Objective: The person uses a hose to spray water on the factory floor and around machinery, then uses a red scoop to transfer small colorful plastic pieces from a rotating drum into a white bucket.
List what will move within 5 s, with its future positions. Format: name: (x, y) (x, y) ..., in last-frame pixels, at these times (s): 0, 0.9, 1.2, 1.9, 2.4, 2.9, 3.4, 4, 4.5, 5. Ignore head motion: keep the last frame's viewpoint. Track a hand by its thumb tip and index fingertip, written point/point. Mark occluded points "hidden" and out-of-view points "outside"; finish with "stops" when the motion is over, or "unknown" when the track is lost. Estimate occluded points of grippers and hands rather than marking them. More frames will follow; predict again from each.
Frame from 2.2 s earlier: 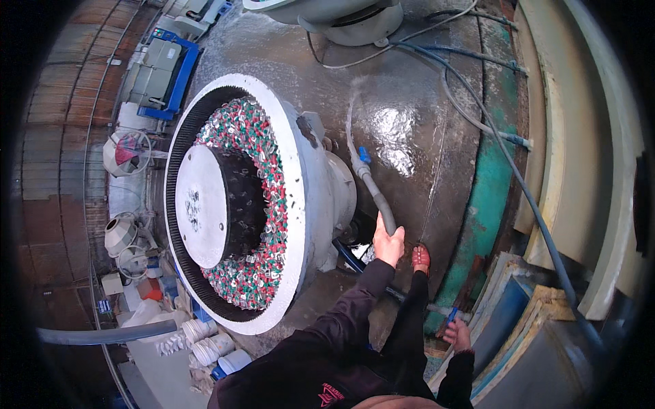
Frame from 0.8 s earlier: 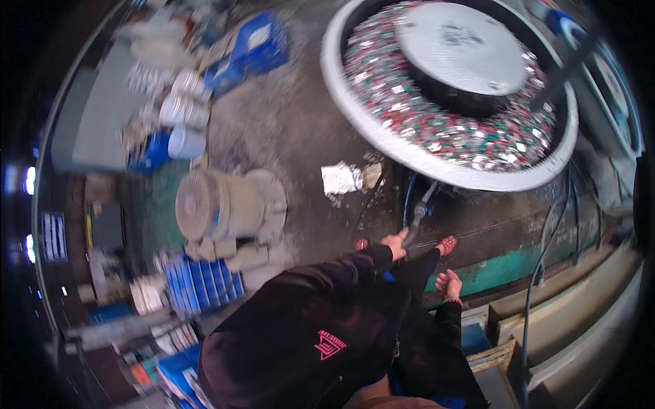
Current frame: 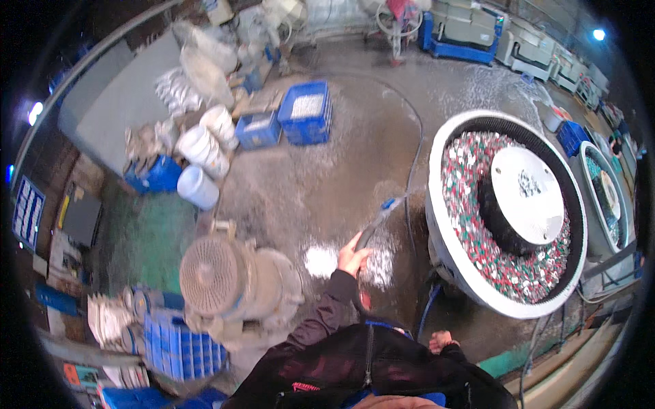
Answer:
gray hose with blue valve nozzle: (362, 241) (339, 178) (338, 162) (383, 126) (394, 110) (409, 94) (448, 95) (478, 98) (482, 93) (487, 84)
left hand: (371, 254)/(362, 234) (331, 137)/(329, 138) (323, 121)/(325, 120) (396, 99)/(396, 99) (414, 96)/(415, 97) (422, 81)/(423, 81) (462, 84)/(462, 84) (487, 87)/(487, 88) (487, 83)/(487, 83) (492, 74)/(490, 74)
right hand: (435, 334)/(432, 335) (378, 239)/(384, 240) (379, 212)/(385, 216) (386, 167)/(389, 175) (386, 136)/(388, 143) (405, 116)/(406, 122) (439, 115)/(439, 122) (464, 110)/(463, 115) (475, 96)/(473, 101) (482, 89)/(482, 95)

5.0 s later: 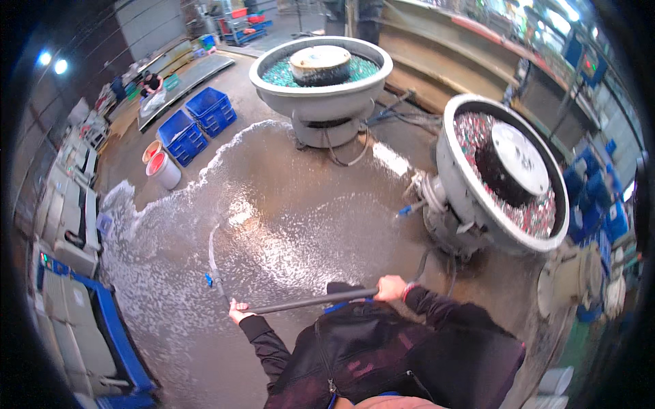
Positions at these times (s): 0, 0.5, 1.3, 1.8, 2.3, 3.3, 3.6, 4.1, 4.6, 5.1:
gray hose with blue valve nozzle: (309, 302) (287, 272) (253, 267) (239, 296) (216, 279) (170, 236) (160, 243) (144, 219) (127, 208) (140, 217)
left hand: (231, 299)/(231, 301) (221, 269)/(220, 271) (209, 293)/(209, 299) (211, 333)/(214, 333) (186, 310)/(188, 311) (143, 259)/(142, 262) (138, 247)/(138, 249) (122, 232)/(122, 236) (107, 228)/(107, 232) (121, 242)/(122, 248)
right hand: (376, 299)/(382, 294) (349, 265)/(357, 262) (315, 231)/(321, 226) (268, 262)/(277, 255) (243, 253)/(250, 249) (199, 206)/(205, 203) (197, 212)/(203, 209) (173, 197)/(179, 194) (154, 182)/(157, 180) (161, 187)/(163, 185)

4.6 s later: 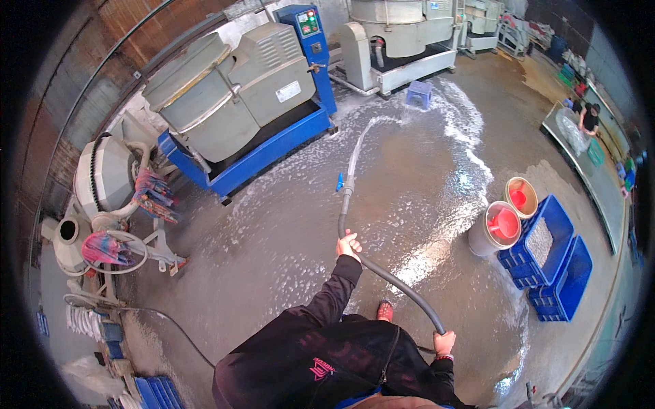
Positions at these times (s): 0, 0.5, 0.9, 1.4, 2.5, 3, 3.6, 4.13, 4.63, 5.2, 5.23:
gray hose with blue valve nozzle: (396, 283) (380, 308) (343, 317) (299, 310) (208, 270) (155, 268) (108, 241) (95, 217) (167, 348) hidden hidden
left hand: (354, 235)/(348, 232) (329, 277)/(323, 275) (287, 305)/(283, 304) (249, 292)/(248, 290) (189, 255)/(191, 257) (147, 267)/(148, 270) (95, 224)/(92, 225) (85, 226)/(84, 226) (175, 321)/(179, 323) (205, 376)/(214, 382) (208, 378)/(217, 384)
right hand: (437, 333)/(440, 336) (432, 331)/(437, 331) (407, 325)/(413, 321) (366, 319)/(372, 315) (195, 233)/(192, 231) (151, 246)/(150, 244) (99, 224)/(100, 210) (83, 207)/(81, 202) (81, 274)/(78, 273) (107, 388)/(105, 391) (111, 395)/(109, 399)

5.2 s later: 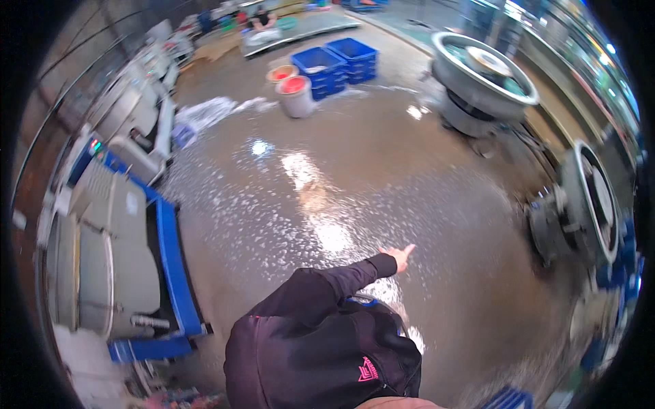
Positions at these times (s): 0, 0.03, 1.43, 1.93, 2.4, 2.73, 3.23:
red plastic scoop: (280, 76) (280, 76) (280, 76) (280, 76) (280, 76) (286, 73) (288, 89)
left hand: (401, 272)/(406, 261) (401, 266)/(406, 254) (302, 169)/(299, 173) (289, 66)/(286, 63) (279, 68)/(277, 66) (285, 65)/(286, 66) (281, 79)/(281, 81)
right hand: outside (536, 396)/(547, 396) (398, 140)/(401, 141) (348, 91)/(350, 93) (307, 46)/(306, 48) (310, 53)/(311, 57) (306, 48)/(306, 51)

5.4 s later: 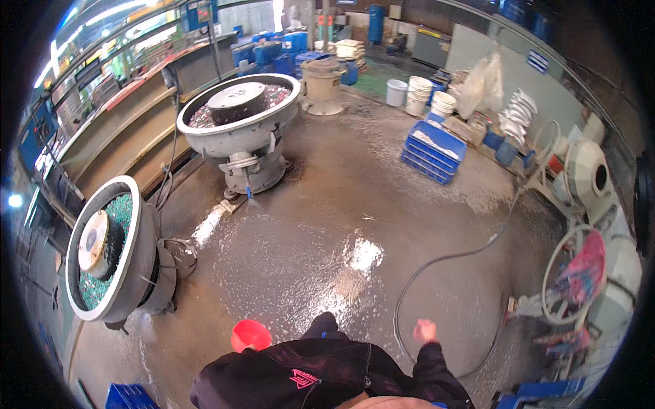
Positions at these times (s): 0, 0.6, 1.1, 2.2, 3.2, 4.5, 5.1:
red plastic scoop: (251, 336) (343, 170) (346, 130) (382, 68) (376, 89) hidden (399, 143)
pale blue bucket: (396, 92) (396, 92) (396, 92) (396, 92) (395, 92) (409, 98) (378, 150)
white bucket: (420, 88) (420, 88) (420, 88) (420, 88) (422, 89) (334, 88) (333, 123)
left hand: (271, 332)/(273, 335) (342, 171)/(337, 170) (354, 122)/(354, 124) (389, 64)/(389, 66) (388, 89)/(387, 89) (402, 94)/(402, 94) (384, 138)/(384, 139)
right hand: (421, 321)/(418, 325) (410, 257)/(418, 256) (425, 154)/(424, 156) (424, 82)/(423, 87) (421, 87)/(422, 90) (341, 79)/(341, 81) (337, 104)/(335, 107)

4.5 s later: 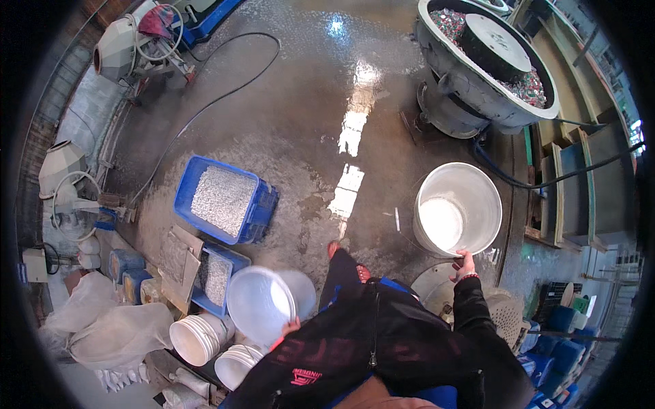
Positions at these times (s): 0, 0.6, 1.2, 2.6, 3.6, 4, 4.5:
red plastic scoop: hidden (298, 149) (332, 114) (473, 45) (474, 78) (490, 82) (499, 63)
pale blue bucket: (269, 304) (326, 121) (356, 97) (383, 71) stops
white bucket: (457, 210) (415, 147) (400, 150) (424, 106) stops
left hand: (288, 313)/(289, 313) (319, 144)/(320, 143) (348, 113)/(347, 117) (465, 47)/(456, 34) (479, 86)/(474, 87) (495, 87)/(494, 86) (498, 70)/(496, 71)
right hand: (460, 252)/(456, 254) (428, 167)/(429, 172) (409, 164)/(408, 169) (543, 95)/(546, 96) (511, 90)/(512, 97) (513, 84)/(509, 86) (519, 99)/(518, 97)

